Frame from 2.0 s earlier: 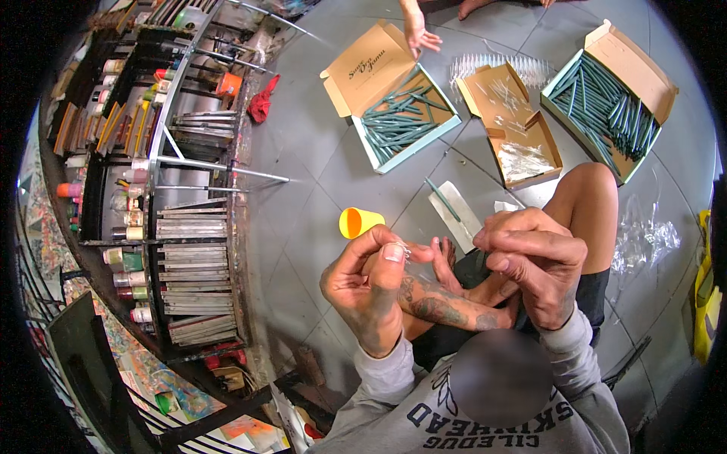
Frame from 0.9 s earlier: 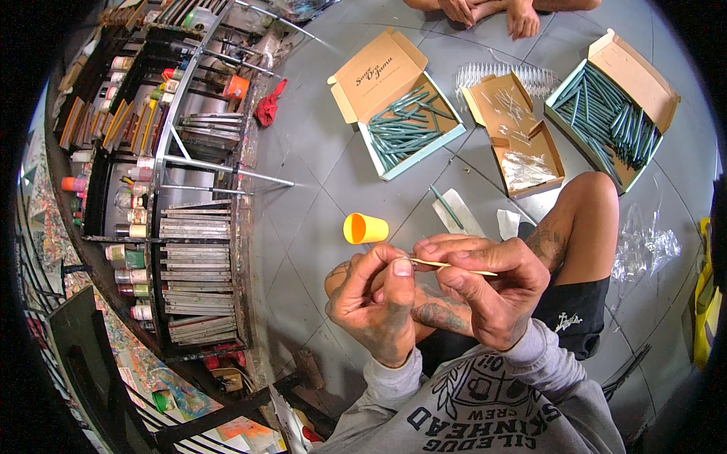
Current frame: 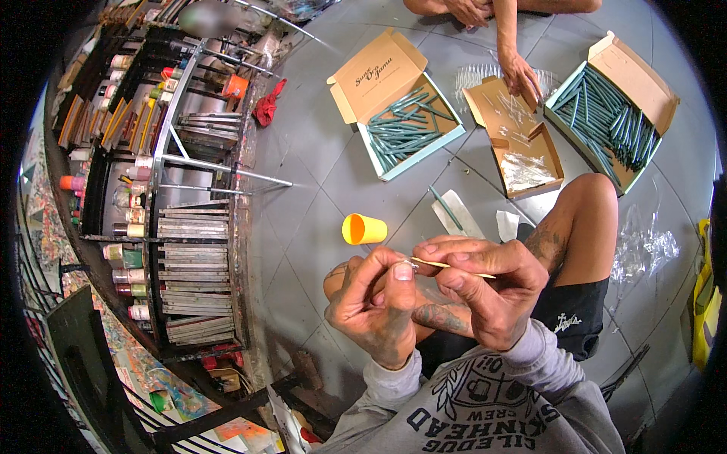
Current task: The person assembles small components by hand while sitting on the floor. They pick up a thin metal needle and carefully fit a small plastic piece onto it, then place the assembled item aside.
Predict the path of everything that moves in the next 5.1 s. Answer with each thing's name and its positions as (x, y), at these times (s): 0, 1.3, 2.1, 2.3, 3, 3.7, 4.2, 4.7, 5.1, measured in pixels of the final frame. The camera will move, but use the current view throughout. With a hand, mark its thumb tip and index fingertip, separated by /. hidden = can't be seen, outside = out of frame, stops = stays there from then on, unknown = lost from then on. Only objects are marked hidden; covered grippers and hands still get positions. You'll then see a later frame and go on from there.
wooden toothpick: (453, 268) (459, 264) (449, 224) (446, 223) (473, 214) (476, 240) (474, 252) (464, 234) (462, 224)
small clear sticker with white lettering: (409, 261) (415, 268) (422, 266) (420, 267) (432, 251) (432, 261) (422, 257) (423, 259) (420, 251)
left hand: (402, 265)/(396, 253) (403, 275)/(402, 256) (416, 273)/(406, 263) (412, 275)/(405, 264) (429, 269)/(412, 262) (430, 276)/(416, 258) (423, 272)/(412, 254) (413, 266)/(412, 255) (405, 261)/(410, 250)
right hand: (443, 280)/(458, 263) (462, 268)/(467, 255) (436, 273)/(432, 257) (435, 272)/(431, 259) (450, 249)/(446, 247) (443, 273)/(441, 261) (436, 277)/(434, 260) (441, 265)/(439, 256) (457, 240)/(452, 242)

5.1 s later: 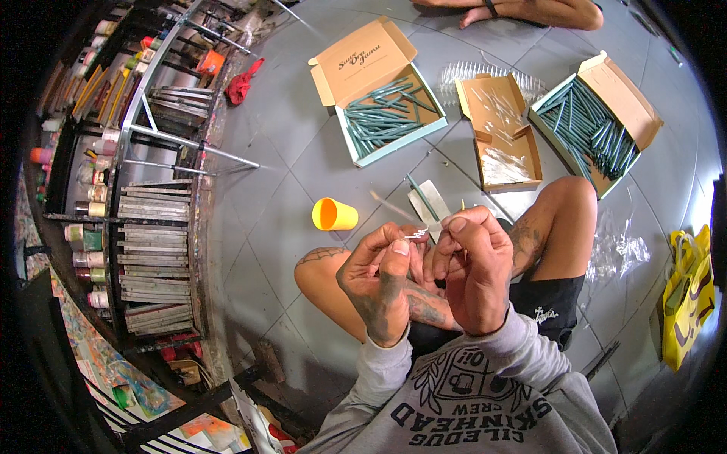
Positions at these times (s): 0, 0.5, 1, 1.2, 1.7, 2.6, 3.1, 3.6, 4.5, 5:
wooden toothpick: (462, 209) (466, 218) (498, 198) (492, 210) (492, 230) (491, 248) hidden hidden hidden hidden
small clear sticker with white lettering: (417, 235) (415, 235) (422, 236) (420, 239) (424, 236) hidden hidden hidden (419, 185) (419, 185)
left hand: (400, 245)/(405, 234) (397, 246)/(404, 227) (400, 247)/(411, 239) (400, 248)/(412, 241) (402, 246)/(416, 236) (393, 175)/(391, 173) (405, 169)/(412, 173) (399, 175)/(406, 177) (414, 182)/(412, 184) (415, 181)/(411, 185)
right hand: (457, 225)/(451, 226) (458, 217)/(457, 218) (444, 232)/(467, 220) (446, 233)/(467, 222) (451, 249)/(456, 224) (502, 235)/(503, 234) (438, 192)/(440, 194) (424, 190)/(427, 192) (426, 191)/(430, 198) (425, 191)/(431, 200)

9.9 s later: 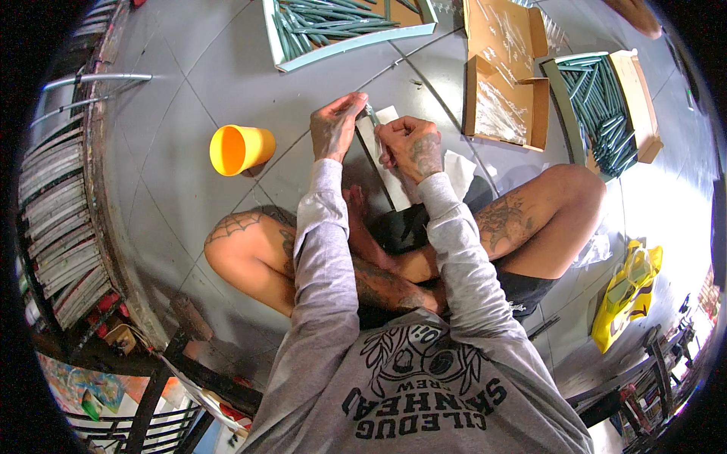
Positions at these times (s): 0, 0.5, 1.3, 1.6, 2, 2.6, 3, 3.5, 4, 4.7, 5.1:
left hand: (365, 96)/(360, 97) (365, 96)/(360, 97) (375, 108)/(364, 106) (376, 109)/(364, 107) (378, 109)/(364, 107) (380, 109)/(366, 107) (379, 108)/(366, 106) (376, 108)/(365, 106) (377, 107)/(366, 107) (373, 98)/(364, 98) (373, 98)/(363, 98)
right hand: (378, 127)/(385, 137) (379, 127)/(384, 136) (380, 129)/(385, 134) (381, 129)/(384, 134) (383, 132)/(388, 138) (388, 136)/(395, 137) (388, 135)/(397, 138) (388, 145)/(399, 146) (388, 147)/(397, 152) stops

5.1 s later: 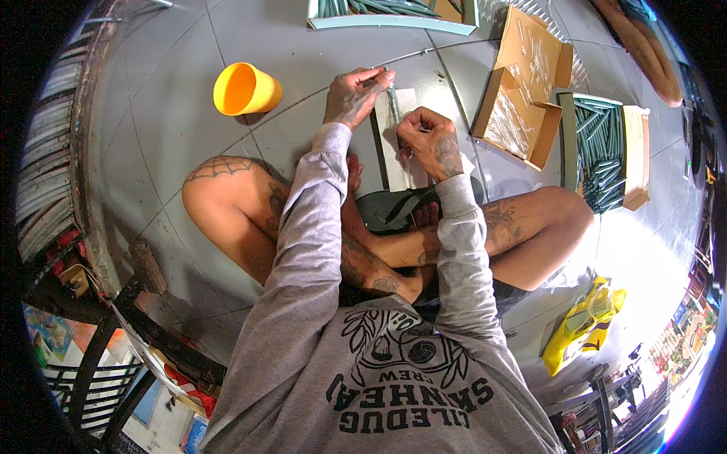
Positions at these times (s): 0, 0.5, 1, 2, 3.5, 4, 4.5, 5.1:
left hand: (394, 77)/(383, 75) (380, 78)/(364, 80) (394, 80)/(375, 79) (402, 82)/(380, 77) (400, 104)/(378, 85) stops

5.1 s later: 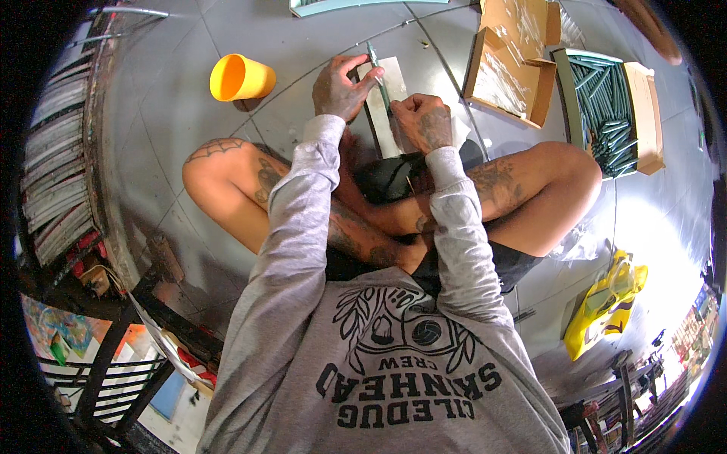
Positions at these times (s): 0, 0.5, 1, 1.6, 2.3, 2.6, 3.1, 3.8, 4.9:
left hand: (386, 73)/(363, 60) (385, 74)/(362, 60) (385, 73)/(362, 60) (384, 74)/(363, 60) (385, 73)/(363, 60) (386, 73)/(365, 61) (385, 73)/(364, 59) (386, 72)/(366, 59) (376, 66)/(377, 51)
right hand: (394, 103)/(405, 111) (396, 108)/(404, 114) (394, 109)/(406, 118) (394, 113)/(407, 122) (392, 119)/(406, 128) (392, 120)/(406, 128) (395, 127)/(406, 131) (398, 136)/(410, 139) (378, 68)/(384, 76)

